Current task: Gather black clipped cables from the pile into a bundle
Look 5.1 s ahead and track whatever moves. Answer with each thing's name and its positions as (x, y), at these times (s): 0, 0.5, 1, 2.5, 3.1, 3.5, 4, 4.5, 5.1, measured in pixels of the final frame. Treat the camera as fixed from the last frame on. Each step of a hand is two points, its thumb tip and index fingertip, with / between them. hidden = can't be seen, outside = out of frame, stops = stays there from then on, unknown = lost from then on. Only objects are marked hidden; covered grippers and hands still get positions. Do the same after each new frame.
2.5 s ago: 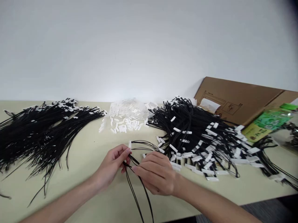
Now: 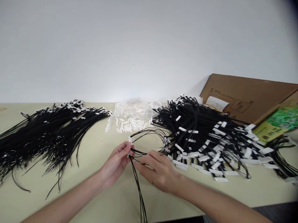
black cable bundle with white connector: (141, 151) (141, 152) (139, 151) (139, 146) (137, 142) (138, 142) (140, 143) (142, 145) (140, 149)
left hand: (132, 145)/(133, 148) (132, 146)/(132, 148) (131, 143)/(133, 146) (128, 141)/(130, 143) (127, 141)/(128, 142) (128, 142)/(129, 142) (128, 140)/(130, 144) (130, 140)/(132, 146) (131, 142)/(133, 146)
right hand: (142, 166)/(137, 166) (139, 168)/(136, 168) (145, 166)/(139, 164) (152, 159)/(146, 156) (149, 166)/(145, 164) (156, 156)/(147, 151) (184, 127)/(177, 129) (162, 118)/(155, 114) (144, 144)/(142, 144)

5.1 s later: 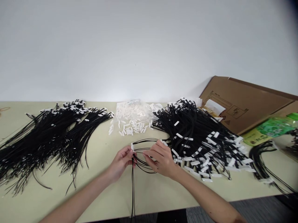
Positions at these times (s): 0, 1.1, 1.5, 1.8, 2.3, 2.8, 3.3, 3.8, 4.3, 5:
right hand: (146, 154)/(144, 155) (145, 155)/(144, 157) (143, 157)/(138, 154) (137, 169)/(133, 169) (137, 168)/(132, 168) (137, 168)/(132, 169) (178, 126)/(176, 122) (147, 154)/(147, 156) (148, 153)/(149, 157) (148, 153)/(149, 158)

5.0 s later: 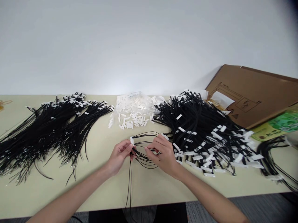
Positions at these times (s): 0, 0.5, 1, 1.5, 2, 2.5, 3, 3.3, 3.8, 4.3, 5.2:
black cable bundle with white connector: (142, 152) (144, 154) (143, 156) (143, 153) (141, 147) (141, 146) (144, 150) (144, 151) (144, 151) (144, 152) (145, 153)
left hand: (134, 145)/(135, 148) (135, 147)/(136, 150) (136, 148)/(137, 152) (135, 145)/(137, 149) (130, 141)/(132, 144) (130, 140)/(131, 142) (134, 143)/(135, 146) (134, 144)/(135, 147) (134, 145)/(135, 148) stops
right hand: (147, 147)/(148, 152) (147, 146)/(150, 152) (145, 149)/(145, 153) (146, 148)/(142, 147) (136, 166)/(133, 168) (165, 135)/(161, 135) (154, 144)/(148, 144) (148, 147)/(145, 148) stops

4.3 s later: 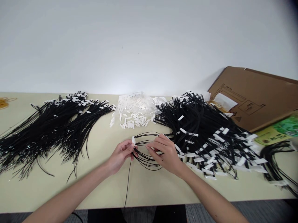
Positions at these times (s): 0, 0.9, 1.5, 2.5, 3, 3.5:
black cable bundle with white connector: (145, 152) (146, 153) (145, 155) (144, 148) (146, 146) (146, 146)
right hand: (149, 147)/(147, 149) (150, 146)/(148, 149) (147, 150)/(146, 153) (140, 164)/(133, 163) (136, 169)/(131, 171) (148, 149)/(143, 153)

